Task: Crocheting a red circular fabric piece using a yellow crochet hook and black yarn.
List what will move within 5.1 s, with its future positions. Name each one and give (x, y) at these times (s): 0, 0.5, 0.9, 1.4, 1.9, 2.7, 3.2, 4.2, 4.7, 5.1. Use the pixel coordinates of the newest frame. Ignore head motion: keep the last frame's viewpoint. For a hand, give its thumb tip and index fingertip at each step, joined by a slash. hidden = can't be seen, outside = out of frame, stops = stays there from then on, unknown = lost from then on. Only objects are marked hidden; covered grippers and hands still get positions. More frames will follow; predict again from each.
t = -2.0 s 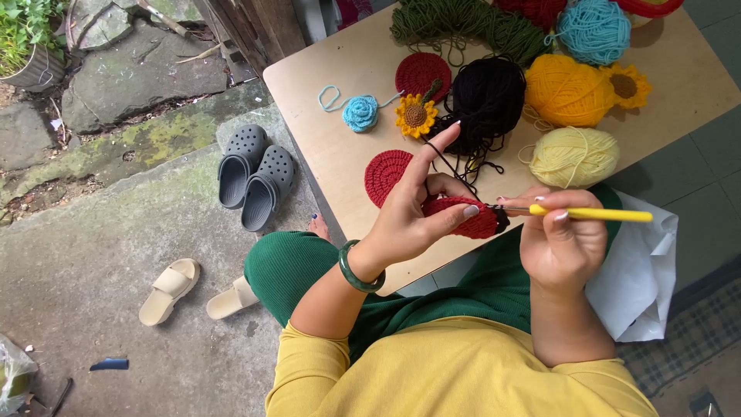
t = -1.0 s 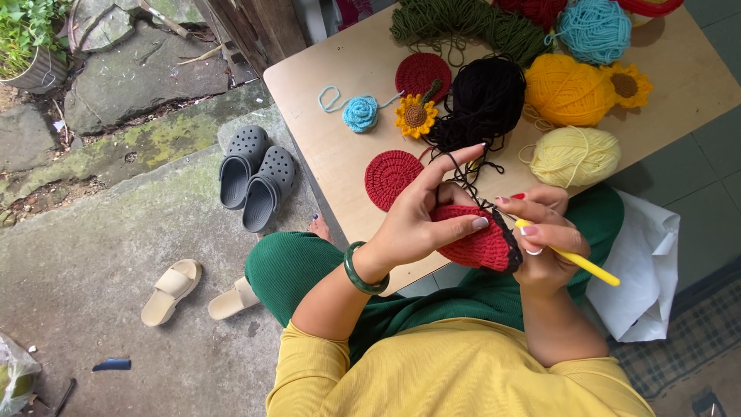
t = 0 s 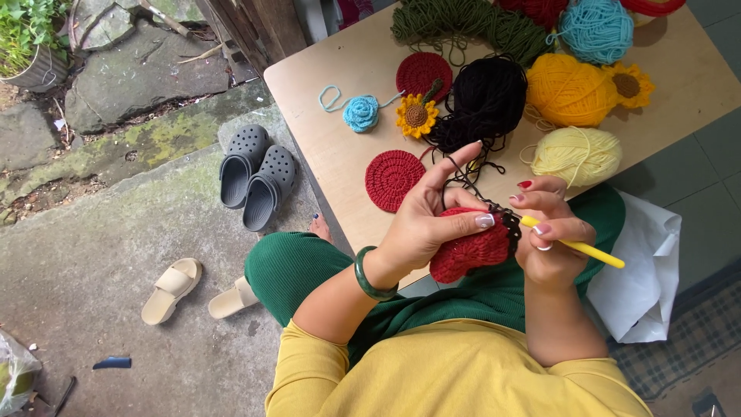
yellow crochet hook: (560, 237) (571, 227) (549, 232) (559, 245) (578, 215) (549, 265) (553, 233) (563, 211) (543, 227) (525, 231)
red crochet circle with black edging: (472, 244) (458, 243) (475, 230) (477, 251) (465, 241) (473, 230) (468, 229) (467, 216) (471, 221) (467, 225)
left hand: (493, 224)/(476, 147) (484, 225)/(477, 149) (483, 221)/(474, 148) (499, 238)/(499, 162) (480, 234)/(483, 159) (470, 218)/(471, 158) (484, 210)/(469, 141) (469, 199)/(469, 141) (482, 204)/(473, 145) (479, 199)/(482, 176)
right hand: (538, 244)/(535, 241) (551, 238)/(550, 234) (528, 233)/(520, 229) (543, 246)/(532, 246) (566, 225)/(550, 220) (505, 261)/(510, 244) (525, 222)/(518, 212) (543, 213)/(530, 202) (518, 220)/(514, 205) (497, 216)/(495, 208)

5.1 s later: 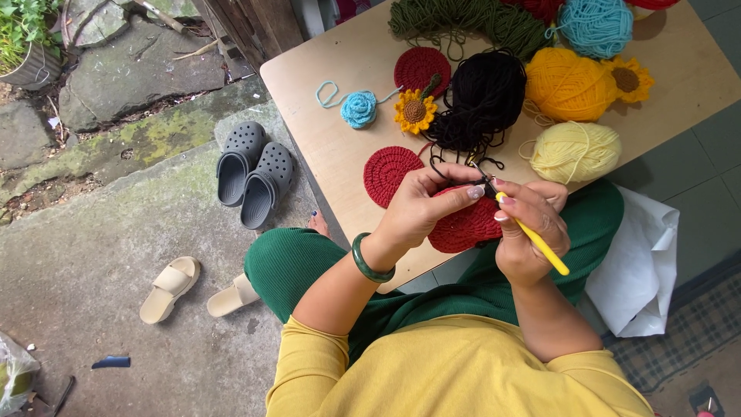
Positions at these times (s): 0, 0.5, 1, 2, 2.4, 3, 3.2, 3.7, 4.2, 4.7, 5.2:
yellow crochet hook: (526, 227) (518, 233) (527, 214) (517, 231) (504, 225) (491, 234) (511, 226) (532, 196) (534, 201) (528, 196) (518, 188)
red crochet circle with black edging: (467, 221) (466, 223) (467, 224) (464, 224) (460, 217) (465, 216) (467, 218) (465, 208) stops
left hand: (479, 195)/(482, 172) (474, 179)/(480, 172) (470, 177)/(476, 167) (469, 179)/(476, 170) (469, 178)/(470, 164) (465, 181)/(470, 174) (471, 181)/(474, 174) (468, 176)/(472, 167) (471, 175)/(472, 166) (470, 173)/(472, 163) (468, 170)/(469, 159)
right hand: (497, 213)/(495, 204) (500, 221)/(494, 215) (523, 211)/(519, 206) (498, 221)/(495, 218) (482, 205)/(482, 205) (477, 211)/(470, 216) (495, 213)/(488, 209) (516, 191)/(517, 181) (515, 193)/(516, 184) (518, 194)/(520, 180) (517, 188)/(513, 171)

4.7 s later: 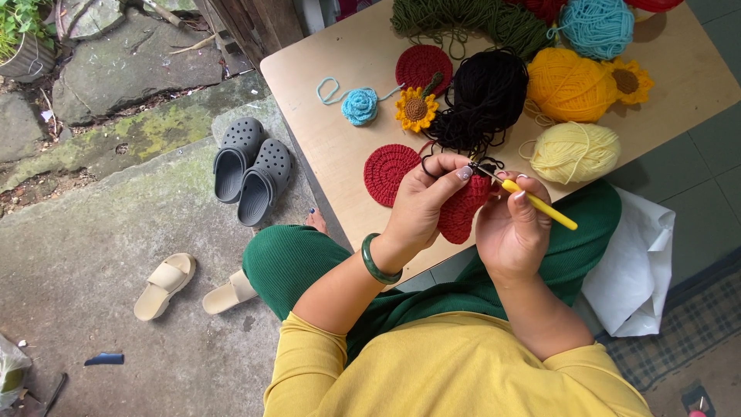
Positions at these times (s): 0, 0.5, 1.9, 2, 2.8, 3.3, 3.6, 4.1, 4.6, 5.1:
yellow crochet hook: (528, 197) (519, 190) (535, 213) (536, 213) (543, 182) (582, 191) (581, 210) (554, 203) (552, 206) (565, 209)
red crochet circle with black edging: (463, 206) (463, 205) (465, 206) (470, 212) (482, 226) (503, 223) (495, 207) (472, 216) (462, 228) (480, 239)
left hand: (472, 174)/(474, 164) (470, 171)/(471, 160) (474, 184)/(478, 169) (481, 189)/(483, 171) (423, 207)/(430, 203) (483, 214)/(490, 205) (489, 222)/(496, 167) (478, 211)/(479, 158) (478, 216)/(479, 160) (486, 219)/(481, 155)
right hand: (518, 196)/(520, 182) (517, 190)/(513, 173) (517, 202)/(518, 194) (516, 201)/(517, 193) (547, 188)/(543, 179) (578, 194)/(573, 184) (558, 209)/(563, 198) (554, 210)/(537, 206) (549, 214)/(527, 213) (560, 217)/(551, 206)

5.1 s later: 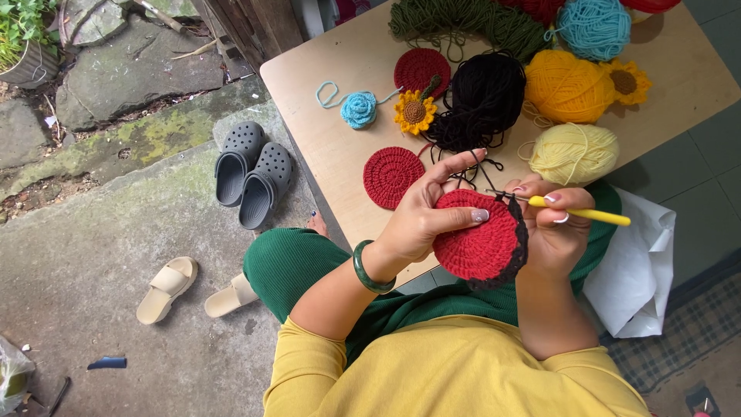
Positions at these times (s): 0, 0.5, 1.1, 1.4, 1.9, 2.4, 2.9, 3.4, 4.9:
yellow crochet hook: (563, 208) (562, 211) (530, 209) (535, 206) (512, 236) (544, 189) (572, 187) (583, 217) (578, 210)
red crochet circle with black edging: (478, 239) (473, 239) (468, 212) (475, 219) (474, 217) (470, 214) (471, 218) (473, 213) (468, 208)
left hand: (485, 219)/(479, 155) (482, 223)/(470, 145) (481, 206)/(455, 131) (493, 209)/(452, 133) (487, 214)/(458, 147) (477, 197)/(458, 135) (481, 207)/(466, 138) (476, 205)/(463, 138) (472, 201)/(477, 140)
right hand: (558, 216)/(549, 206) (562, 220)/(547, 215) (518, 209)/(508, 201) (527, 209)/(514, 199) (489, 208)/(488, 219) (551, 194)/(539, 189) (574, 196)/(552, 193) (555, 228)/(541, 213) (572, 213)/(549, 204)

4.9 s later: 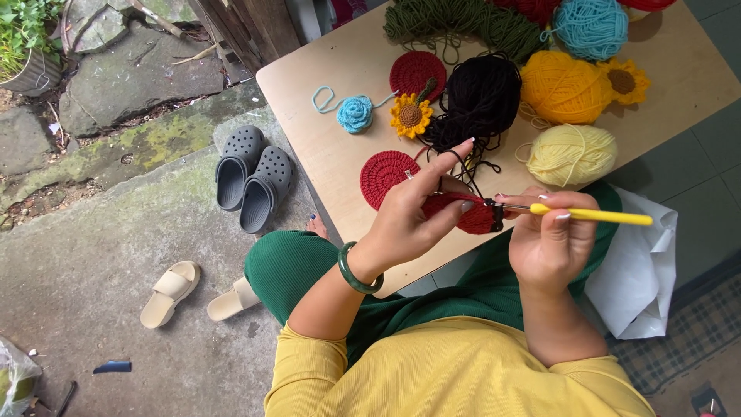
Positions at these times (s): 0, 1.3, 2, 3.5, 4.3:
yellow crochet hook: (575, 213) (547, 228) (558, 221) (539, 240) (560, 239)
red crochet circle with black edging: (463, 213) (471, 234) (459, 232) (474, 229) (469, 240)
left hand: (467, 205)/(471, 144) (491, 225)/(477, 151) (477, 221)/(469, 151) (487, 219)/(479, 154) (485, 220)/(467, 149)
right hand: (570, 216)/(547, 207) (531, 234)/(522, 227) (542, 226)/(538, 220) (520, 244)/(507, 237) (545, 240)/(538, 237)

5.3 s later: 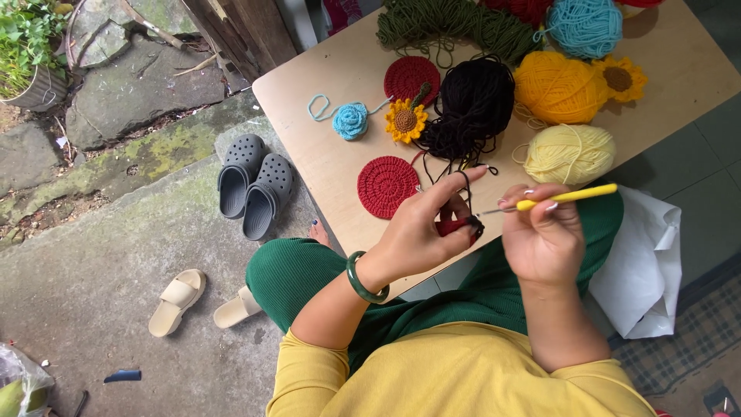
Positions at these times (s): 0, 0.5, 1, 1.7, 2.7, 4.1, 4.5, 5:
yellow crochet hook: (551, 200) (519, 249) (561, 225) (544, 247) (558, 234) (520, 238) (540, 225) (544, 222)
red crochet circle with black edging: (460, 228) (466, 244) (453, 250) (472, 254) (470, 257) (454, 226) (472, 250) (479, 208)
left hand: (472, 234)/(483, 172) (491, 225)/(478, 156) (474, 230)/(469, 157) (490, 242)/(489, 167) (474, 235)/(481, 165) (471, 216)/(485, 167) (496, 235)/(485, 160) (485, 218)/(485, 174)
right hand: (548, 205)/(532, 200) (494, 238)/(486, 240) (549, 229)/(541, 227) (522, 252)/(516, 247) (543, 241)/(539, 235) (491, 231)/(489, 226) (522, 221)/(522, 215) (524, 213)/(518, 205)

